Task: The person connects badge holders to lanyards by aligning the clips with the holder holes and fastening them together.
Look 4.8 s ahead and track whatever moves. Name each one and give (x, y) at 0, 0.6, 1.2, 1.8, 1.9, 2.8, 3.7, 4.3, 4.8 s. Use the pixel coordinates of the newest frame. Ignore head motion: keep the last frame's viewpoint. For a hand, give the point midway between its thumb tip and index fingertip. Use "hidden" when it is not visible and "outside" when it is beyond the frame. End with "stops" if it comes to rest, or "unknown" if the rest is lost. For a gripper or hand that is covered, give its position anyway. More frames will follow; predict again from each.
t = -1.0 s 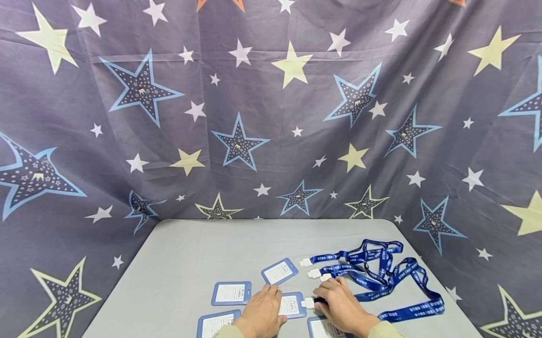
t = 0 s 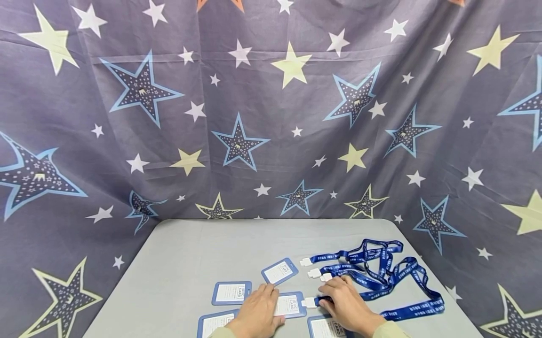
left hand: (276, 303) (270, 301) (263, 303) (255, 304) (254, 304) (243, 306) (232, 308) (230, 310) (227, 310)
right hand: (311, 294) (315, 291) (315, 292) (316, 291) (316, 291) (318, 287) (320, 283) (321, 279) (320, 278)

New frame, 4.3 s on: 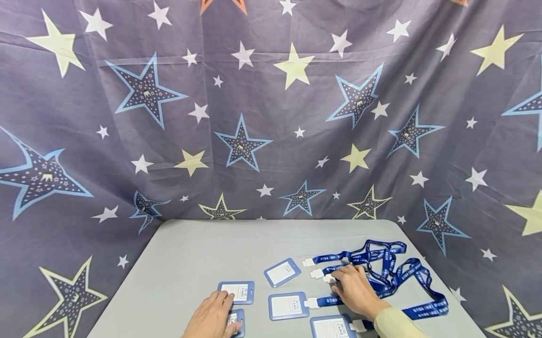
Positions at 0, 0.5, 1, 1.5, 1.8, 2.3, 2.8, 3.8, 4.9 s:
right hand: (323, 279) (323, 278) (323, 279) (323, 279) (324, 282) (321, 283) (316, 282) (312, 288) (310, 297)

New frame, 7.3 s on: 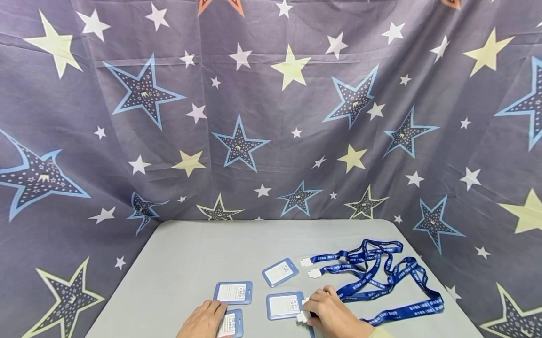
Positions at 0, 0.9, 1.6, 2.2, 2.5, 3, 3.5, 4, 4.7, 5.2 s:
blue lanyard with white clip: (364, 280) (363, 281) (361, 283) (359, 283) (358, 283) (357, 284) (355, 284) stops
right hand: (297, 315) (294, 318) (291, 320) (287, 322) (286, 322) (282, 324) (280, 325) (276, 325) (272, 325) (269, 323)

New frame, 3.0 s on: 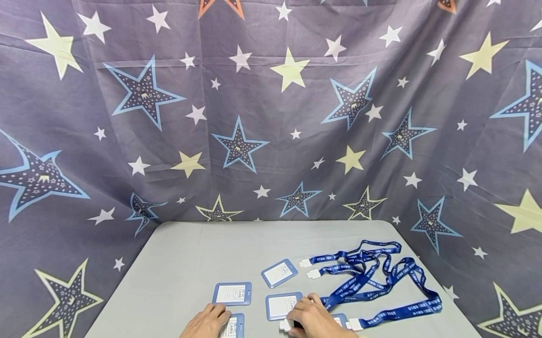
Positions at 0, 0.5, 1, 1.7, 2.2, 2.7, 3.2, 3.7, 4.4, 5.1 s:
blue lanyard with white clip: (356, 284) (354, 284) (352, 284) (351, 284) (350, 285) (348, 286) (347, 286) (345, 286) stops
right hand: (282, 325) (279, 326) (276, 326) (271, 325) (268, 324) (264, 324) (259, 326) (257, 326) (251, 327) (248, 327)

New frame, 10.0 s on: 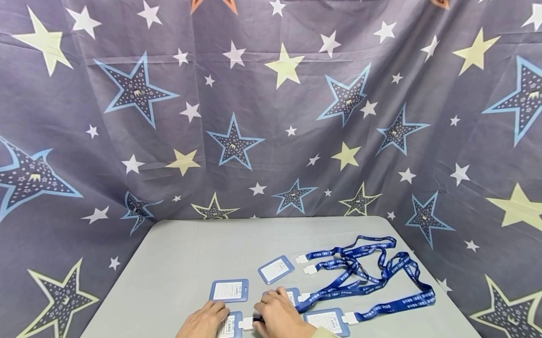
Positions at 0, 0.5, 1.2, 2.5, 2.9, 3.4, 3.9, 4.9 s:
blue lanyard with white clip: (335, 284) (338, 282) (345, 274) stops
left hand: (228, 329) (228, 330) (231, 320) (238, 313) (241, 311) stops
right hand: (250, 315) (254, 313) (262, 308) (280, 298) (284, 295) (289, 289) (294, 281) (302, 271)

